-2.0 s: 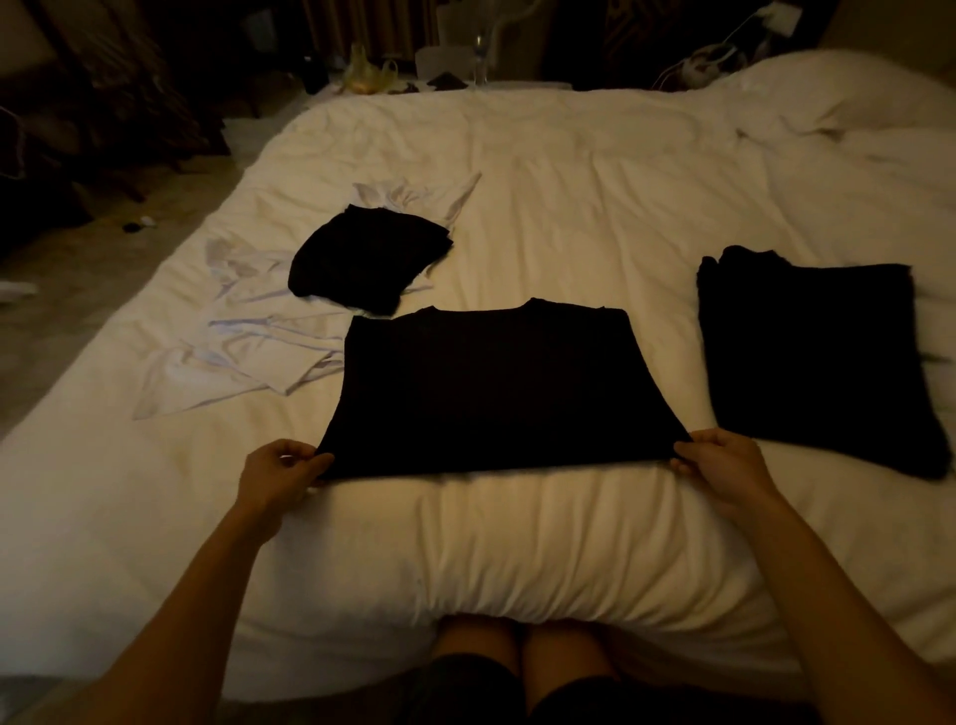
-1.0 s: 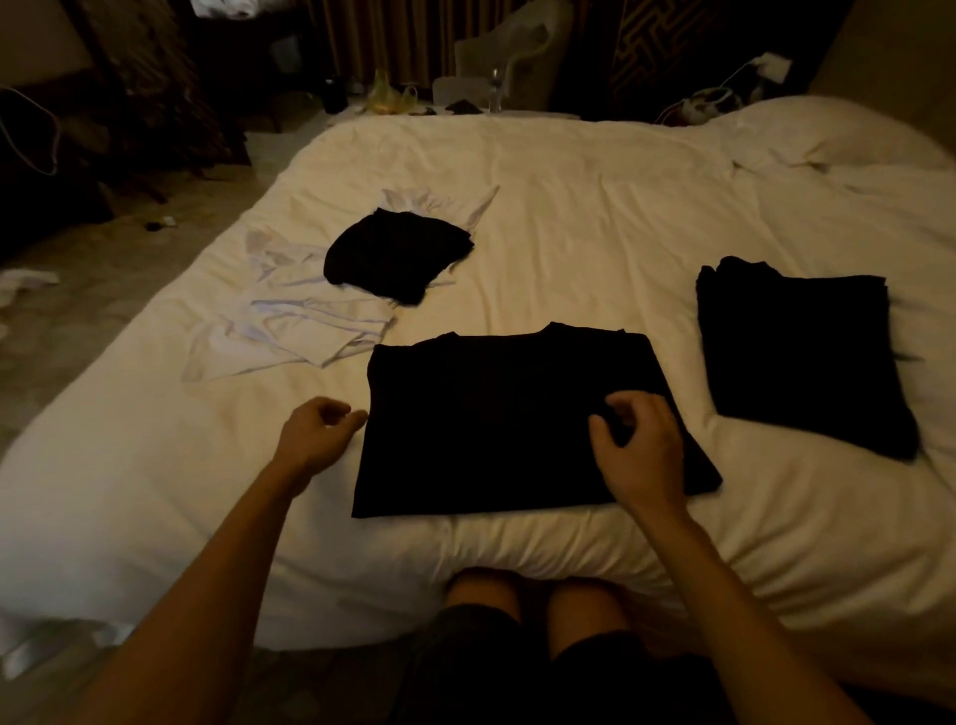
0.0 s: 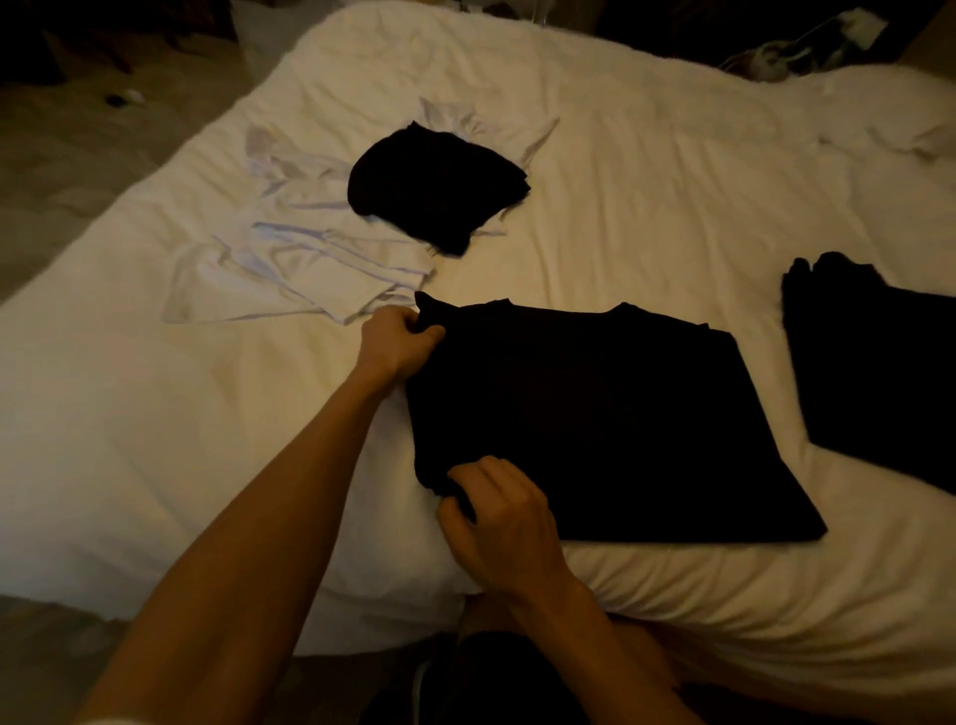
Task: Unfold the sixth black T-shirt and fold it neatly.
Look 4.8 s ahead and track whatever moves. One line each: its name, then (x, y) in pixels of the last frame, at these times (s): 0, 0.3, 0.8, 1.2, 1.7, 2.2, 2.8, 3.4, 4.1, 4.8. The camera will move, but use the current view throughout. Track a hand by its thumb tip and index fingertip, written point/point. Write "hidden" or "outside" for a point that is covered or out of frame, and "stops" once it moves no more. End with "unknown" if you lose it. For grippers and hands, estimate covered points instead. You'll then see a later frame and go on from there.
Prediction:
black T-shirt: (597, 426) (647, 426) (714, 437) (718, 450) (715, 439) (707, 461) (693, 458) (667, 455) (698, 454) (708, 468)
left hand: (437, 328)/(424, 341) (518, 287)/(507, 299) (733, 306)/(720, 309) (775, 336)/(737, 337) (646, 412)/(586, 400) (603, 503)/(594, 501) (638, 371)/(633, 364) (640, 349)/(629, 327) (627, 438)/(584, 439) (597, 513)/(580, 452)
right hand: (454, 490)/(454, 484) (579, 463)/(577, 457) (802, 497)/(809, 516) (802, 523)/(818, 525) (798, 510)/(810, 534) (770, 564)/(770, 570) (785, 436)/(788, 462) (779, 373)/(782, 394) (763, 508)/(782, 537) (769, 582)/(790, 575)

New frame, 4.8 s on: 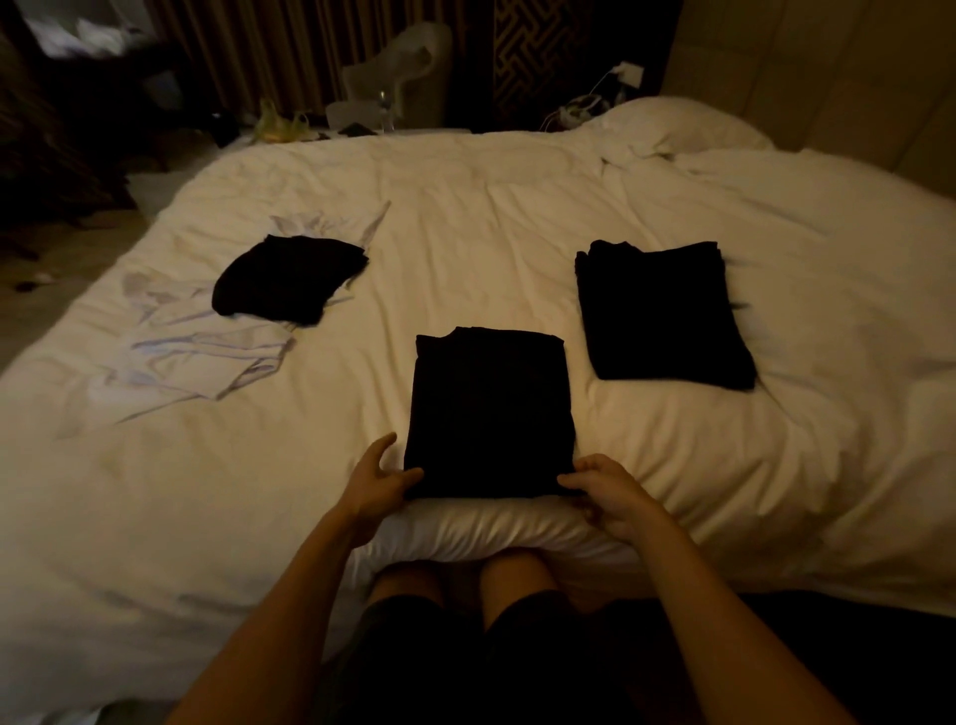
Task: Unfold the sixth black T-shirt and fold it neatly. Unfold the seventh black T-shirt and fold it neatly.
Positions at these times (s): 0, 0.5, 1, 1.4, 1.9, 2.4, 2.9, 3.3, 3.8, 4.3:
black T-shirt: (490, 414) (494, 416) (607, 372) (686, 397) (713, 160) (684, 277) (679, 296) (669, 307) stops
left hand: (418, 472)/(401, 434) (426, 444)/(433, 449) (535, 299)/(530, 288) (631, 306)/(631, 300) (657, 91)/(661, 79) (626, 311)/(623, 307) (625, 331)/(613, 320) (642, 349)/(622, 323) (494, 333)/(477, 305) (279, 341)/(266, 319)
right hand: (556, 483)/(569, 472) (558, 468)/(545, 461) (693, 301)/(696, 281) (755, 317)/(758, 300) (787, 99)/(793, 79) (719, 331)/(721, 316) (722, 327)/(734, 322) (693, 354)/(719, 328) (544, 328)/(554, 296) (338, 336)/(338, 313)

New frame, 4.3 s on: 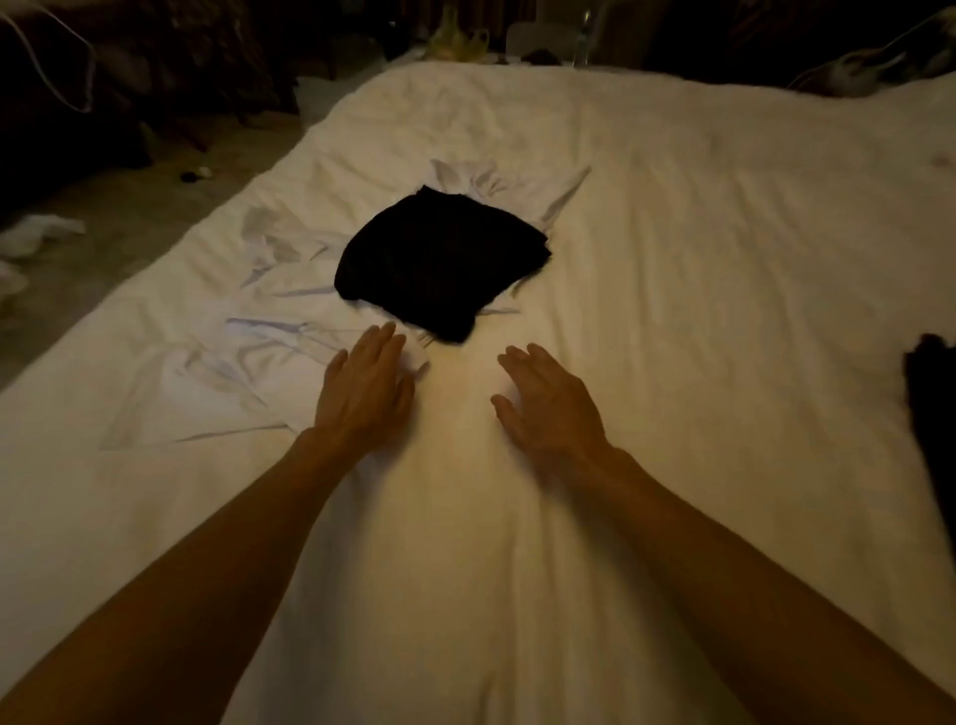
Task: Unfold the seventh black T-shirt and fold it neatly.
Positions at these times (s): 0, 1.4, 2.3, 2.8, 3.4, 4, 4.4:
black T-shirt with green lettering: (438, 262) (487, 451) (689, 698) (591, 610) (646, 592) (617, 623) (638, 626)
left hand: (409, 372)/(398, 330) (440, 639)/(432, 583) outside (525, 389)/(518, 461) (395, 508)/(378, 487) (312, 547)/(378, 540) (305, 605)/(287, 598)
right hand: (497, 396)/(504, 352) (610, 646)/(596, 648) unknown

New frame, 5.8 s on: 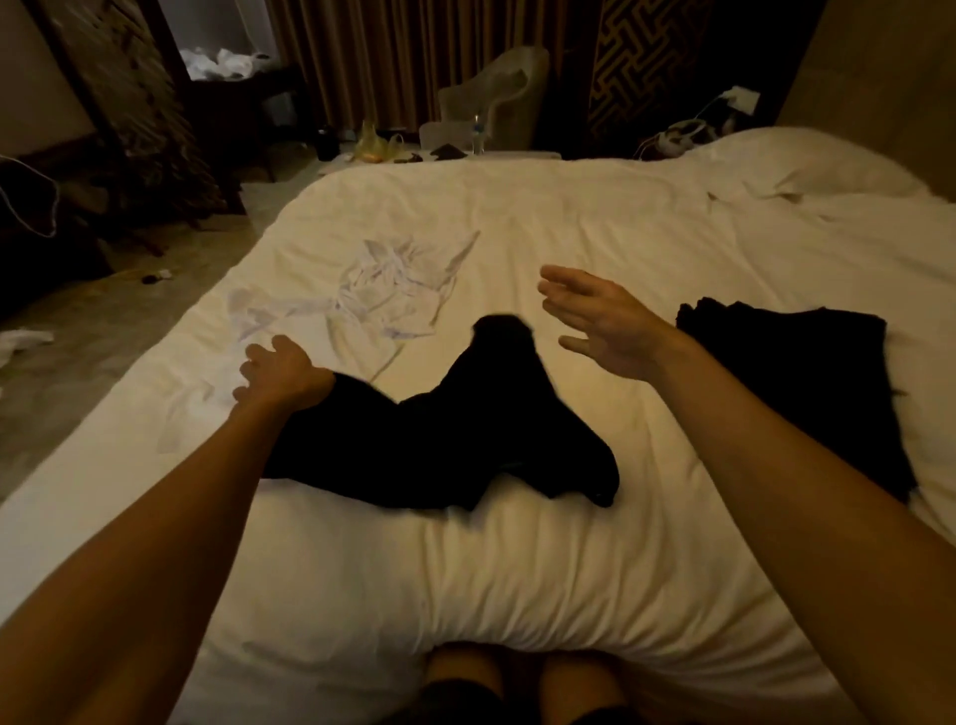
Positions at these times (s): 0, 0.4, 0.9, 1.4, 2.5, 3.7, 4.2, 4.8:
black T-shirt with green lettering: (456, 437) (465, 458) (467, 453) (512, 444) (469, 577) outside (494, 510) (475, 422)
left hand: (325, 374)/(276, 349) (529, 430)/(525, 418) (515, 408)/(515, 416) (464, 285)/(471, 304) (302, 300)/(307, 302) (307, 174)/(293, 171) (405, 349)/(394, 354) (412, 294)/(402, 297)
right hand: (548, 295)/(539, 279) (612, 471)/(601, 457) (592, 413)/(593, 425) (590, 338)/(565, 376) (672, 319)/(698, 293) (760, 187)/(773, 135) (569, 357)/(579, 362) (534, 299)/(539, 300)

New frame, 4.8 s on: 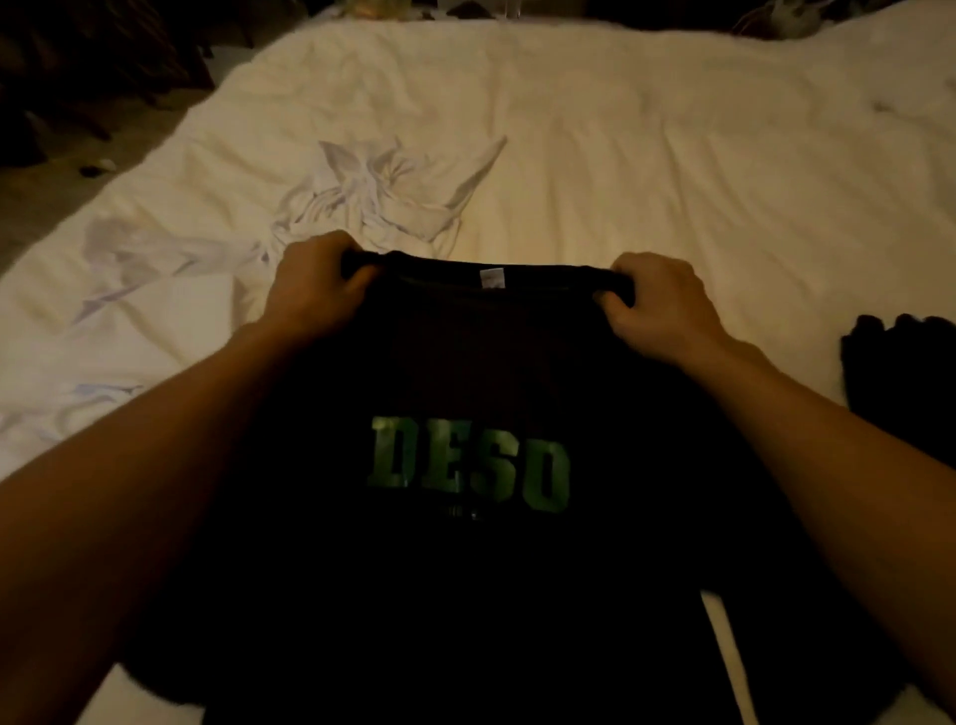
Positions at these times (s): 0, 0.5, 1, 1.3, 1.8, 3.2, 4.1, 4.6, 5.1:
black T-shirt with green lettering: (471, 531) (451, 574) (451, 574) (437, 592) (458, 607) (508, 683) (487, 636) (479, 620) (452, 597)
left hand: (373, 264)/(356, 266) (441, 336)/(402, 295) (756, 592)/(758, 574) outside/(783, 662) (927, 614)/(903, 603) (642, 509)/(609, 439) (79, 566)/(87, 567) (23, 508)/(50, 487) (12, 399)/(26, 385)
right hand: (601, 294)/(609, 294) (621, 361)/(640, 330) (917, 571)/(911, 559) (912, 598)/(937, 609) outside (756, 546)/(772, 459) (172, 679)/(215, 627) (105, 672)/(139, 585) (5, 533)/(23, 516)

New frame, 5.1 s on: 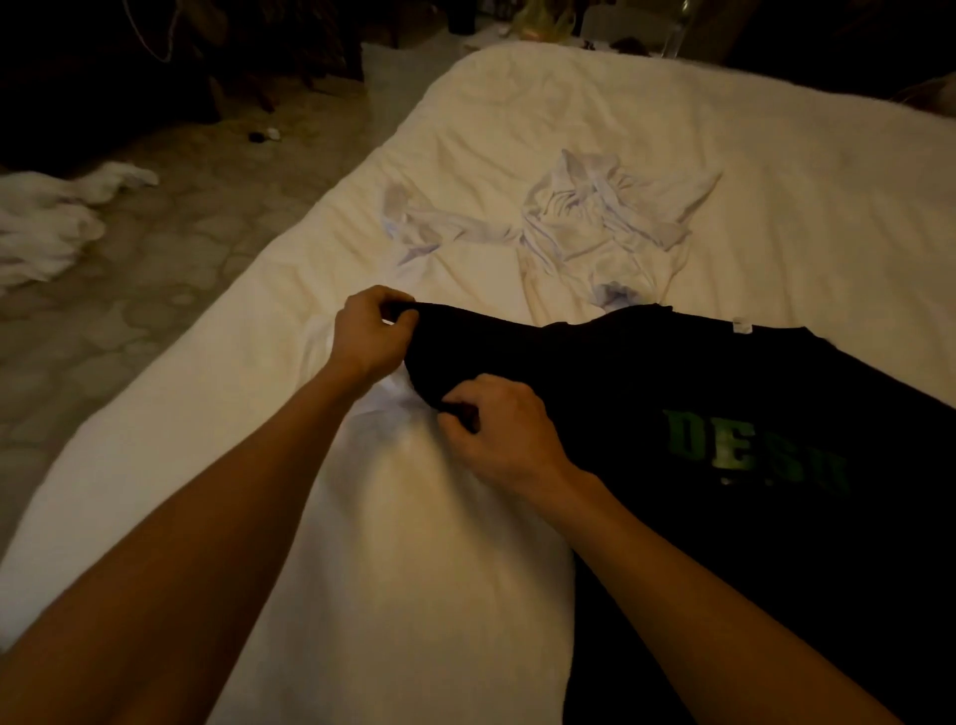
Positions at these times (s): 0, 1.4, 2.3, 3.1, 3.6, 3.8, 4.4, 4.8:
black T-shirt with green lettering: (762, 538) (689, 550) (689, 550) (704, 566) (720, 602) (728, 617) (733, 643) (728, 630)
left hand: (410, 312)/(412, 304) (678, 356)/(650, 321) (740, 597)/(691, 511) outside outside outside outside outside
right hand: (442, 408)/(440, 401) (796, 374)/(818, 350) outside outside outside outside outside outside

